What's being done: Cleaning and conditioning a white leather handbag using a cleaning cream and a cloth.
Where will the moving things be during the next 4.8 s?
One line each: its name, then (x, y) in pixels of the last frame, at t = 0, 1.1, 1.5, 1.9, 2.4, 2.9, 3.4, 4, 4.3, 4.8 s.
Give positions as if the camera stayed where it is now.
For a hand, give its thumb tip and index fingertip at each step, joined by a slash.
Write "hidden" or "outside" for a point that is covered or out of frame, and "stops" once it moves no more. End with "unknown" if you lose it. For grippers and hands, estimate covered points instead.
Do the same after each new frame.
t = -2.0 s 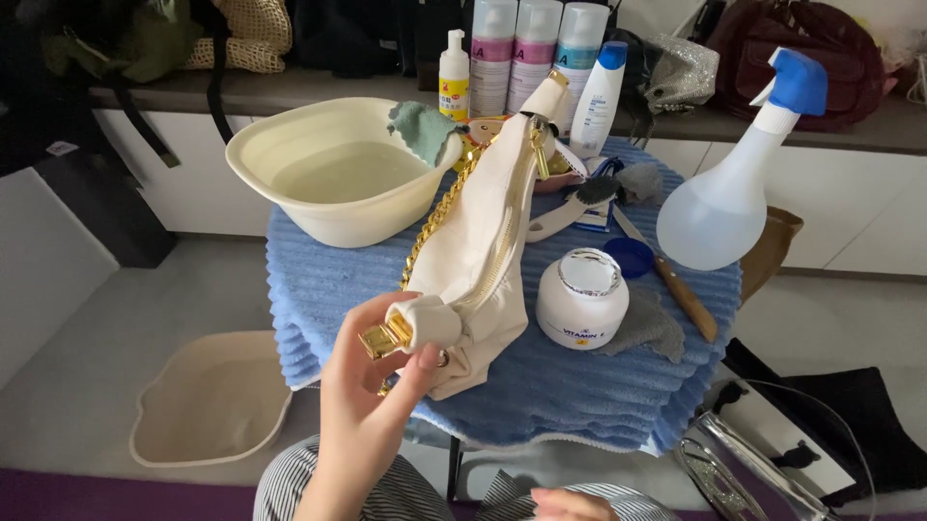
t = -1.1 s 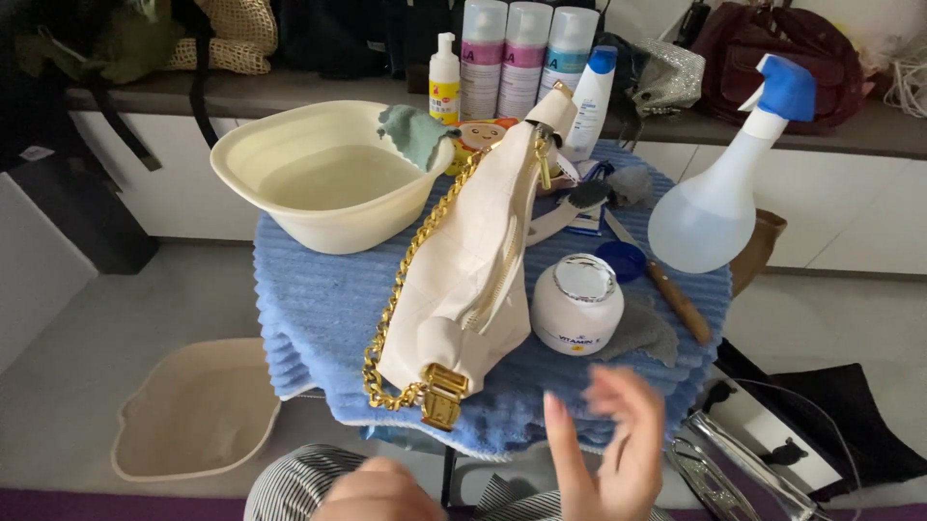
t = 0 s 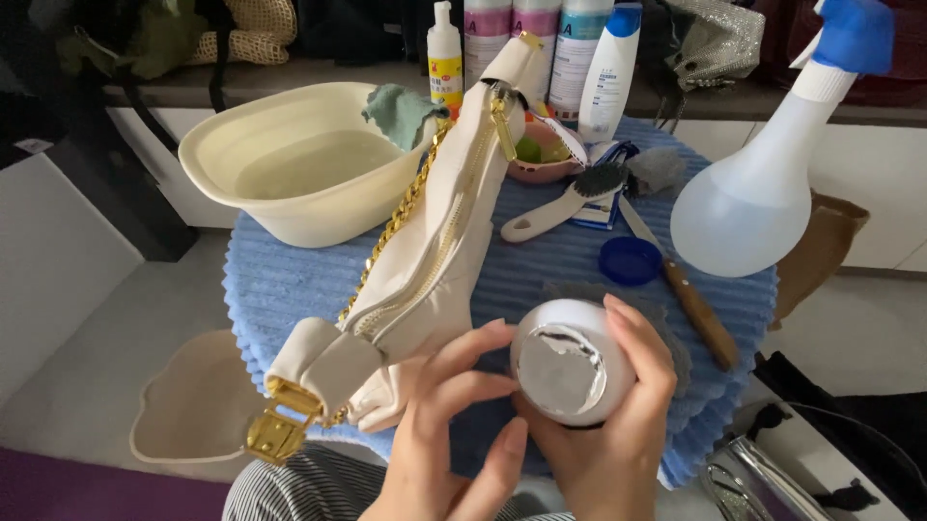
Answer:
white leather handbag with gold chain: (423, 258) (426, 263) (427, 260) (427, 260) (427, 260) (440, 255) (432, 235) (423, 230) stops
white cream jar: (571, 362) (558, 369) (540, 361) (522, 359) (538, 310) (520, 243) (513, 248) (521, 248) (523, 249) (500, 248)
left hand: (519, 422)/(505, 384) (498, 489)/(497, 466) (154, 477)/(226, 466) (165, 335)/(179, 398) (160, 399)/(231, 454) (403, 431)/(313, 282) (359, 413)/(370, 386) (427, 329)/(397, 318) (406, 346)/(398, 309) (382, 321)/(397, 297)
right hand: (517, 386)/(622, 319) (510, 386)/(611, 326) (503, 381)/(604, 318) (488, 388)/(589, 309) (499, 339)/(599, 266) (484, 254)/(550, 206) (474, 281)/(526, 212) (481, 274)/(543, 204) (481, 278)/(558, 199) (504, 256)/(536, 210)

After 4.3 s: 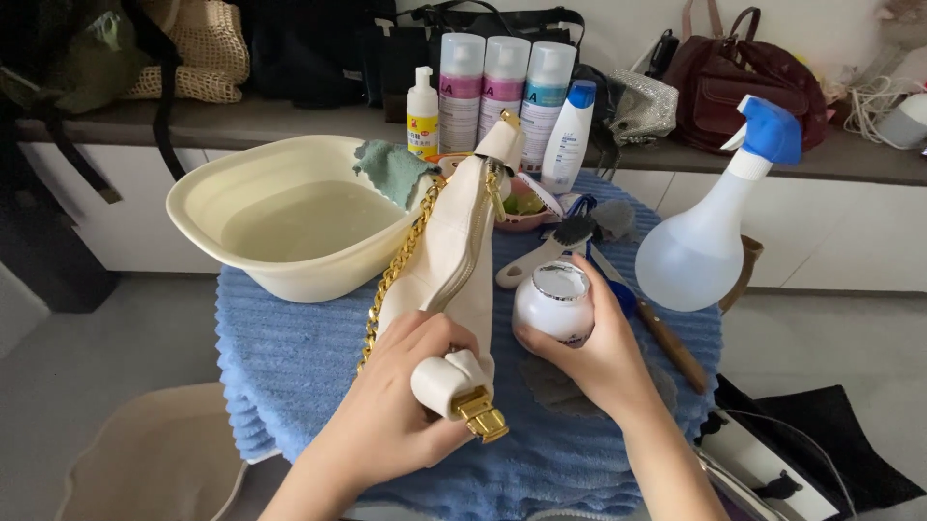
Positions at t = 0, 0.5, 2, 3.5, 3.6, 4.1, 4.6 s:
left hand: (483, 403)/(470, 369) (446, 379)/(459, 356) (439, 367)/(447, 340) (484, 391)/(453, 342) stops
right hand: (520, 331)/(570, 256) (548, 313)/(576, 274) (565, 313)/(600, 285) (499, 427)/(501, 401) (517, 420)/(535, 407) (525, 423)/(542, 421) (553, 325)/(565, 232)

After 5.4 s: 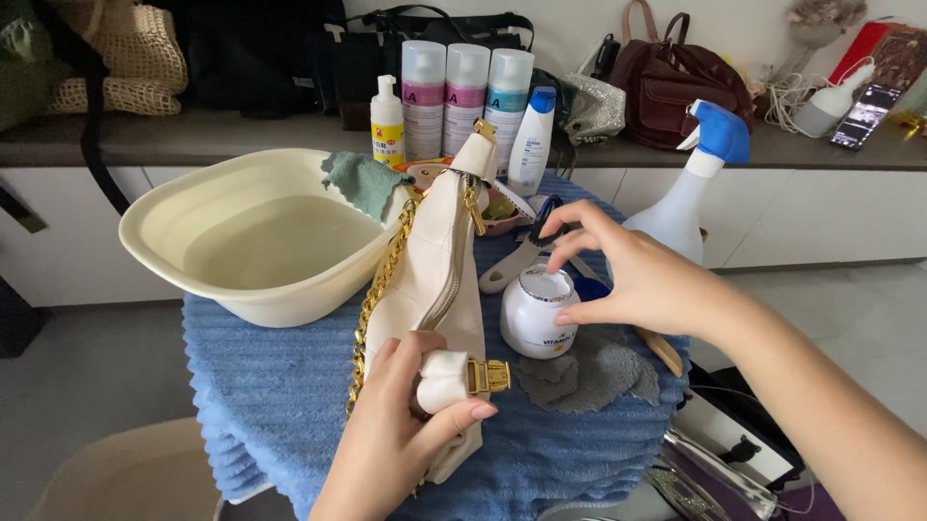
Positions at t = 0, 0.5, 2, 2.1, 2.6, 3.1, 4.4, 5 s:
right hand: (556, 322)/(547, 238) (546, 300)/(552, 255) (545, 390)/(560, 362) (531, 399)/(555, 362) (502, 405)/(543, 362) (499, 414)/(521, 352) (490, 415)/(444, 320) (493, 411)/(454, 315)

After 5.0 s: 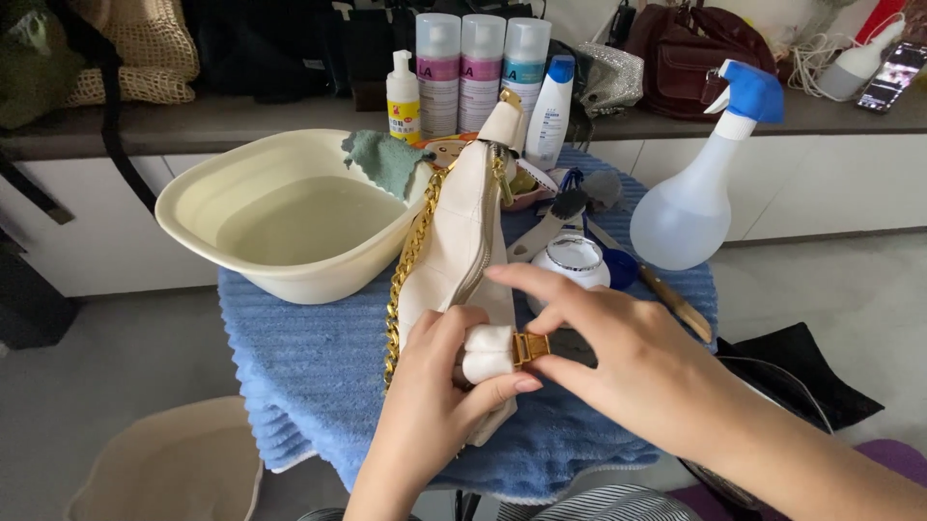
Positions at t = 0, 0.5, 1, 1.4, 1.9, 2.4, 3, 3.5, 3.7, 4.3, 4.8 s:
right hand: (534, 370)/(495, 277) (545, 370)/(503, 264) (583, 304)/(583, 171) (573, 270)/(574, 190) (570, 268)/(561, 191) (565, 279)/(564, 205) (562, 275)/(593, 199) (568, 270)/(578, 232) stops

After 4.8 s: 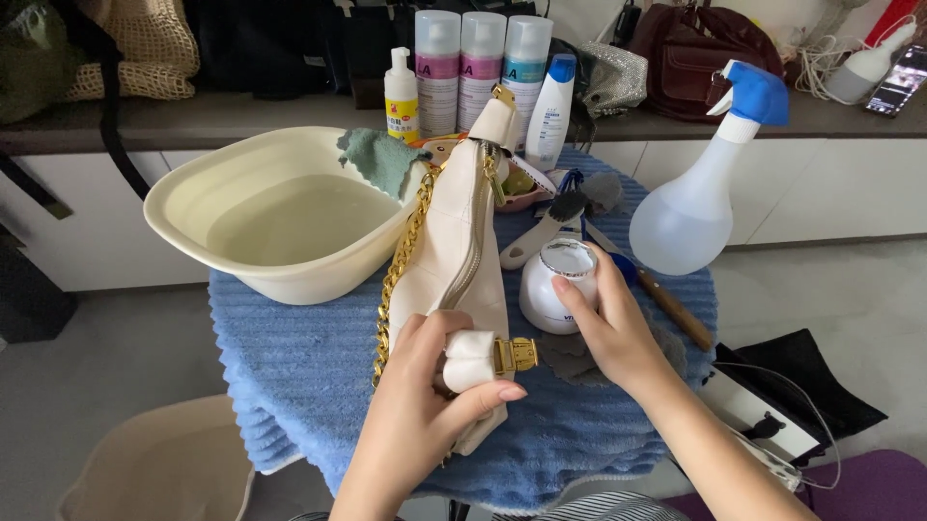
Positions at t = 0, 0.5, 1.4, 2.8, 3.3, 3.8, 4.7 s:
left hand: (519, 389)/(478, 339) (519, 386)/(480, 341) (518, 384)/(479, 335) (516, 385)/(479, 337) (515, 386)/(476, 335) (514, 391)/(481, 338) (499, 409)/(478, 362)
right hand: (560, 280)/(573, 243) (562, 278)/(578, 241) (562, 285)/(600, 222) (557, 282)/(572, 214) (563, 389)/(567, 367) (585, 378)/(608, 344) (563, 434)/(563, 386)

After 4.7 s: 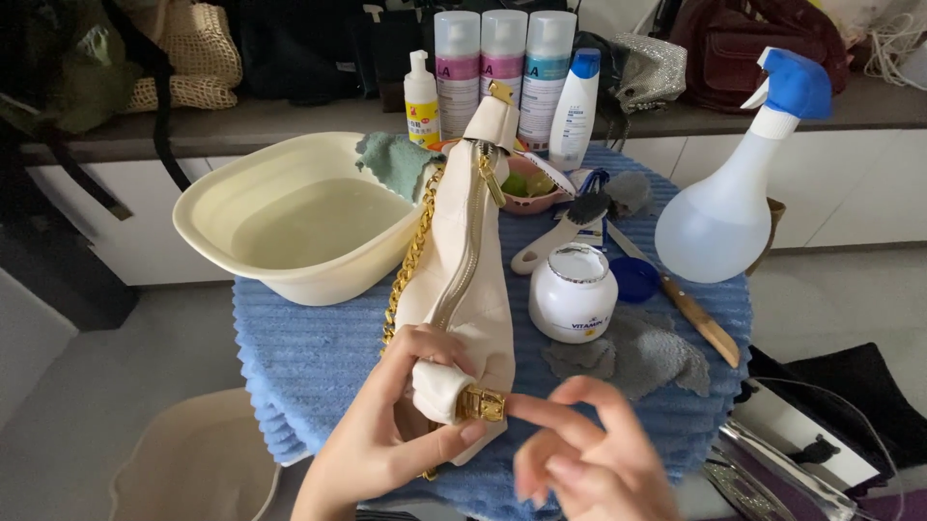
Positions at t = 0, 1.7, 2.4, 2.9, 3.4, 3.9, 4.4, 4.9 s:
left hand: (479, 426)/(460, 376) (476, 423)/(481, 370) (470, 400)/(485, 365) (474, 336)/(469, 379) (458, 325)/(433, 393) (453, 319)/(430, 391) (450, 325)/(440, 396) (442, 327)/(431, 384)
right hand: (553, 454)/(559, 403) (545, 499)/(538, 511) outside/(488, 456) (561, 466)/(538, 457) (521, 453)/(495, 421) (528, 445)/(507, 416) (542, 441)/(512, 439) (706, 401)/(668, 392)

